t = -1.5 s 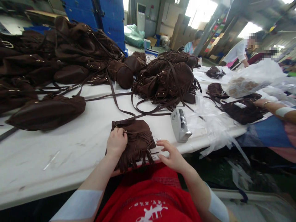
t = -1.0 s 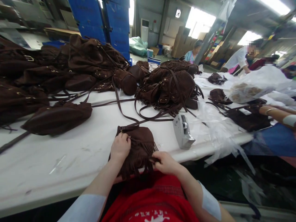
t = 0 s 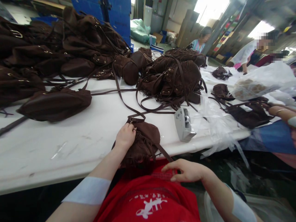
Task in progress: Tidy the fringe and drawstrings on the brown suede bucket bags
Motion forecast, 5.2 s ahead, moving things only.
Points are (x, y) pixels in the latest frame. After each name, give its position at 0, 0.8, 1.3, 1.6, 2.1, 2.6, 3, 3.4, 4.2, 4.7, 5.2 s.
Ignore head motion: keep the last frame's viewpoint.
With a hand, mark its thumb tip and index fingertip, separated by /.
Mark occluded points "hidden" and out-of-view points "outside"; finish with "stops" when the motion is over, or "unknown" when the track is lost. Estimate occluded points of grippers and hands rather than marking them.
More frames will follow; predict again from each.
left hand: (135, 128)/(134, 130) (132, 127)/(131, 129) (131, 128)/(131, 129) (132, 127)/(132, 129) (134, 129)/(134, 130) (132, 127)/(132, 128) (131, 127)/(131, 128) (131, 127)/(131, 127) (134, 127)/(133, 129) (130, 126)/(130, 127) (128, 124)/(128, 125)
right hand: (174, 182)/(164, 173) (163, 181)/(160, 173) (159, 144)/(155, 143) (168, 171)/(163, 172) (162, 167)/(158, 168) (143, 148)/(143, 134) (155, 164)/(153, 160) (172, 164)/(168, 159) (169, 176)/(168, 173) (169, 207)/(158, 195) (147, 158)/(142, 156)

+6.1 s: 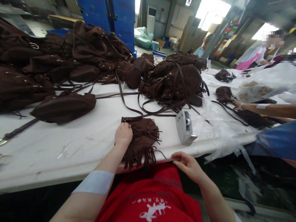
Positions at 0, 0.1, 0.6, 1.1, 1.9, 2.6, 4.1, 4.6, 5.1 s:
brown suede fringed bucket bag: (141, 141) (140, 141) (140, 141) (140, 139) (138, 142) (138, 145) (132, 151) stops
left hand: (129, 126)/(129, 127) (129, 126)/(129, 127) (129, 126)/(129, 127) (129, 126)/(129, 127) (129, 126)/(129, 128) (136, 135)/(136, 136) (122, 197)/(124, 199) (115, 180)/(119, 169) (121, 142)/(126, 141)
right hand: (175, 163)/(173, 158) (157, 165)/(154, 154) (151, 201)/(150, 196) (133, 157)/(128, 152) (139, 177)/(144, 180) (136, 129)/(139, 121) (138, 130)/(142, 130) (139, 129)/(142, 129) (159, 213)/(146, 208)

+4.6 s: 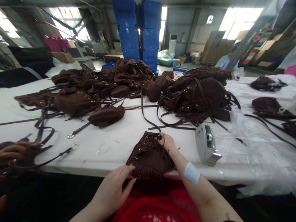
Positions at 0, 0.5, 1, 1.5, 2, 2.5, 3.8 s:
brown suede fringed bucket bag: (150, 157) (149, 159) (149, 159) (147, 161) (145, 159) (152, 161) (148, 163)
left hand: (133, 179)/(137, 171) (140, 148)/(145, 147) (152, 151)/(151, 146) (129, 165)/(135, 165) (130, 212)/(127, 214) (148, 156)/(151, 150) (139, 195)/(143, 199)
right hand: (156, 138)/(159, 139) outside/(157, 217) (147, 138)/(151, 137) (146, 138)/(152, 139) (147, 137)/(153, 138) (149, 138)/(153, 139) (146, 140)/(152, 141)

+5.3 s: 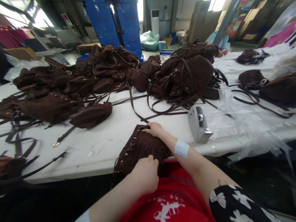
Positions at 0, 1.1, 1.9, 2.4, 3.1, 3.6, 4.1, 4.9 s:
left hand: (158, 175)/(157, 171) (149, 202)/(148, 208) (157, 163)/(153, 166) (160, 178)/(161, 174) (144, 178)/(146, 182) (136, 130)/(136, 126) (137, 129)/(131, 128) (134, 130)/(129, 129)
right hand: (142, 130)/(147, 129) (145, 129)/(147, 128) (142, 129)/(147, 128) (142, 129)/(147, 128) (142, 129)/(147, 128) (144, 134)/(145, 129) (144, 158)/(147, 155) (138, 153)/(141, 150)

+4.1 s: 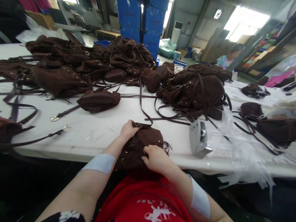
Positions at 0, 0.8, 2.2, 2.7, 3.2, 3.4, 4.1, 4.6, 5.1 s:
right hand: (144, 157)/(146, 155) (138, 151)/(140, 148) (136, 163)/(138, 163) (134, 158)/(136, 145) (146, 190)/(149, 187) (152, 199)/(155, 196) (158, 189)/(157, 186) (149, 148)/(149, 149) (165, 177)/(171, 177)

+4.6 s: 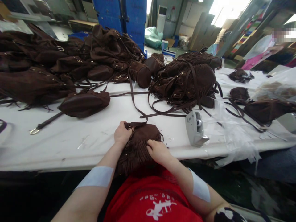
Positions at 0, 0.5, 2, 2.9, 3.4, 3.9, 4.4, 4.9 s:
right hand: (148, 146)/(148, 147) (167, 174)/(174, 172) (160, 147)/(159, 139) (175, 165)/(168, 155) (167, 164)/(166, 163) (133, 150)/(136, 146) (155, 152)/(152, 144) (158, 175)/(163, 172)

